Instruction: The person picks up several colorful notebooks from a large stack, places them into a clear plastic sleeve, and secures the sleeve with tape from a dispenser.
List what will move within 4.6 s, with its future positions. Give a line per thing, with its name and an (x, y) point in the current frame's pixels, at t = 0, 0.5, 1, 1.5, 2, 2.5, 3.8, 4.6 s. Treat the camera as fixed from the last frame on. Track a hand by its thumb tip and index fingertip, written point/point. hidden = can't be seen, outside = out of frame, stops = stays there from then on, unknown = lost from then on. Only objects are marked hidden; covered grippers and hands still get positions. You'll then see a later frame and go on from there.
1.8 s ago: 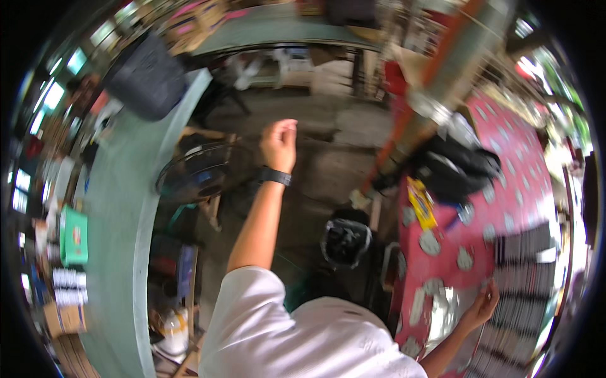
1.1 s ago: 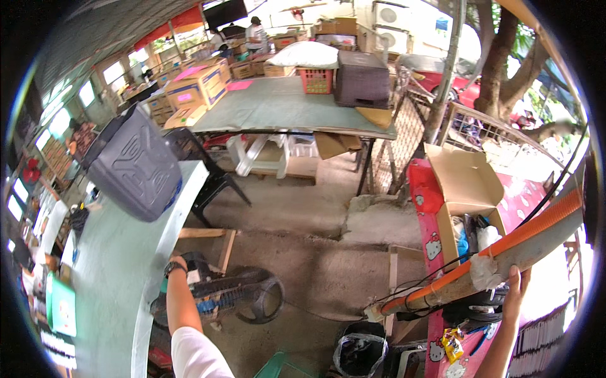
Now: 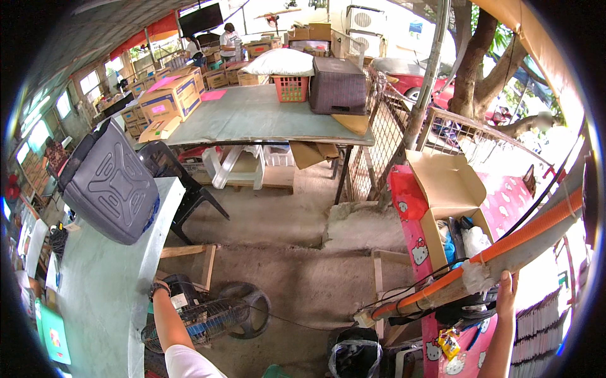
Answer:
left hand: (165, 293)/(162, 289) (184, 236)/(178, 227) outside outside outside/(484, 366) outside/(479, 365) outside outside/(484, 377)
right hand: (508, 274)/(512, 256) (487, 269)/(494, 241) outside outside outside outside unknown

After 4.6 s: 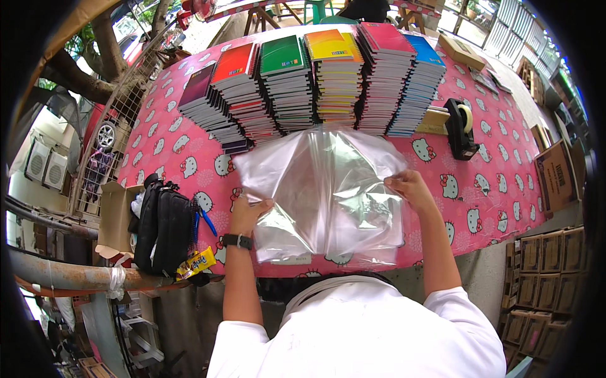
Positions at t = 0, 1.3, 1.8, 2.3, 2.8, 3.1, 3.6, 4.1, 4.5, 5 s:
purple spiral notebook: (198, 84) (198, 84) (198, 84) (198, 84) (196, 85) (166, 175) (307, 214) (308, 212) (304, 200) (300, 184)
red spiral notebook: (233, 62) (233, 62) (233, 62) (233, 62) (233, 62) (233, 62) (231, 63) (221, 98) (308, 206) (299, 219)
left hand: (271, 203)/(267, 198) (259, 144)/(264, 144) (314, 196)/(309, 178) (260, 194)/(252, 181) (204, 201)/(202, 194) (168, 181)/(177, 166) (303, 204)/(303, 197) (303, 205)/(303, 200) (277, 198)/(295, 197) (290, 216)/(292, 202)
right hand: (386, 185)/(386, 184) (249, 214)/(245, 192) (321, 209)/(326, 180) (280, 159)/(272, 143) (198, 106)/(195, 98) (180, 167)/(174, 148) (239, 83)/(233, 70) (237, 67)/(235, 59) (338, 190)/(335, 192) (326, 214)/(337, 199)

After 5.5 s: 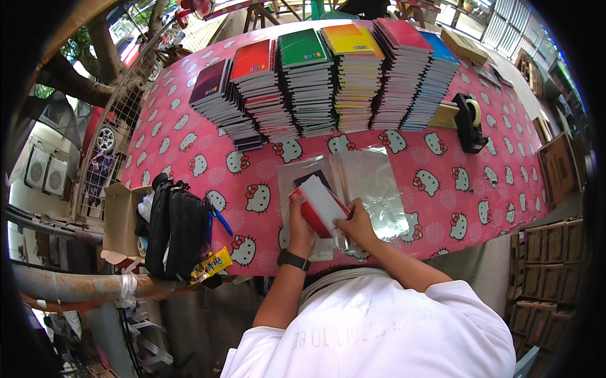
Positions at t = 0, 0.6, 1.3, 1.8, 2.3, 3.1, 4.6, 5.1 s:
purple spiral notebook: (311, 180) (298, 181) hidden hidden hidden hidden hidden hidden
red spiral notebook: (320, 207) (320, 201) (324, 204) (321, 204) (312, 225) (326, 230) hidden hidden
green spiral notebook: (302, 48) (302, 48) (293, 48) (299, 58) (325, 196) (319, 198) hidden hidden
yellow spiral notebook: (347, 39) (347, 39) (347, 39) (347, 39) (347, 39) (346, 36) (323, 203) (323, 203)
pink spiral notebook: (403, 35) (403, 35) (403, 35) (403, 35) (403, 35) (403, 35) (403, 35) (389, 31)
left hand: (300, 198)/(305, 189) (313, 196)/(312, 188) (319, 199)/(315, 191) (319, 200)/(314, 192) (312, 194)/(313, 190) (310, 199)/(312, 190) (329, 213)/(317, 193) (320, 201)/(313, 191)
right hand: (335, 223)/(344, 211) (342, 199)/(342, 199) (296, 75)/(289, 52) (316, 38)/(318, 34) (341, 212)/(347, 199) (359, 53)/(357, 49) (328, 213)/(330, 181) (383, 43)/(400, 31)

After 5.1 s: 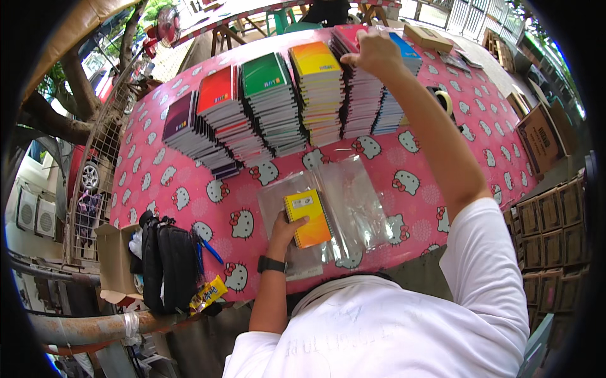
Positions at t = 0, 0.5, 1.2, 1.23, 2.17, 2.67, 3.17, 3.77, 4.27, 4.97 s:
pile of clear plastic sleeves: (335, 210) (335, 210) (335, 210) (335, 210) (335, 210) (335, 210) (336, 208) (327, 217) (330, 220) (225, 229)
single clear plastic sleeve: hidden hidden hidden hidden hidden hidden hidden (379, 179) (374, 184) (374, 201)
yellow spiral notebook: (308, 218) (308, 218) (294, 214) (296, 213) (292, 211) (287, 209) hidden hidden hidden hidden
pink spiral notebook: (350, 38) (354, 39) (318, 212) (319, 213) (317, 214) (314, 243) (325, 215) (209, 271) (200, 301) (299, 218)
blue spiral notebook: (404, 46) (404, 46) (404, 46) (404, 46) (370, 148) (312, 209) (293, 216) (189, 280) (182, 312) (262, 220)
left hand: (305, 216)/(297, 208) (305, 215)/(300, 209) (305, 217)/(301, 208) (306, 217)/(302, 207) (307, 215)/(304, 208) (307, 218)/(298, 207) (285, 229)/(269, 206) (190, 289)/(190, 267) (186, 322)/(180, 297) (263, 238)/(253, 217)
right hand: (346, 52)/(362, 36) (359, 37)/(367, 30) (335, 169)/(329, 155) (347, 161)/(341, 148) (398, 121)/(390, 106) (351, 220)/(353, 198) (339, 226)/(334, 197) (387, 200)/(383, 180) (295, 202)/(285, 190) (356, 214)/(360, 190)

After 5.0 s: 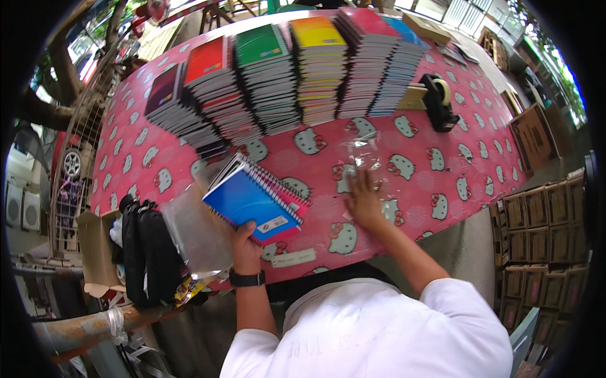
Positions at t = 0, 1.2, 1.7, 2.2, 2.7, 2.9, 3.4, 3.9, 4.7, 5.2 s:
single clear plastic sleeve: (365, 184) (377, 189) (397, 184) (397, 184) (396, 190) (394, 192) (384, 187) (391, 186) stops
pink spiral notebook: (289, 201) (337, 174) hidden hidden hidden hidden hidden hidden hidden hidden
blue spiral notebook: (249, 204) (299, 177) (387, 195) (379, 208) (372, 180) (366, 182) (370, 180) (381, 175) stops
left hand: (250, 224)/(239, 201) (309, 195)/(282, 173) (386, 209)/(374, 170) (379, 213)/(368, 183) (378, 183)/(355, 187) (370, 188)/(342, 186) (379, 181)/(353, 165) (387, 185)/(380, 166) (373, 199)/(377, 190) (373, 212)/(374, 203)
right hand: (346, 198)/(351, 173) (348, 193)/(348, 170) (392, 205)/(395, 164) (381, 213)/(385, 178) (414, 189)/(419, 189) (417, 192)/(418, 187) (384, 228)/(377, 206) (424, 191)/(402, 182) (365, 231)/(378, 194) (376, 239)/(376, 210)

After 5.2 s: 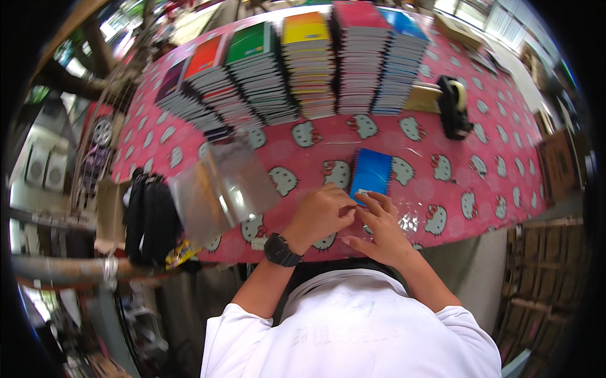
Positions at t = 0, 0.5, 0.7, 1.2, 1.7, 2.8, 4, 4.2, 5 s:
single clear plastic sleeve: (381, 187) (381, 187) (381, 187) (381, 187) (381, 187) (385, 198) (356, 184) stops
blue spiral notebook: (371, 175) (371, 175) (371, 175) (371, 175) (371, 175) (374, 182) (355, 181) (357, 181) (361, 181)
left hand: (350, 213)/(353, 203) (308, 239)/(304, 237) (285, 244)/(281, 241) (231, 279)/(229, 281) (215, 283)/(213, 284) (355, 179)/(336, 160) (337, 176)/(329, 165) (336, 176)/(336, 165) (342, 184)/(344, 184)
right hand: (349, 241)/(355, 211) (322, 265)/(308, 240) (309, 270)/(286, 248) (302, 240)/(289, 231) (323, 226)/(312, 222) (411, 201)/(425, 187) (361, 188)/(376, 169) (364, 187)/(379, 161) (367, 193)/(366, 165)

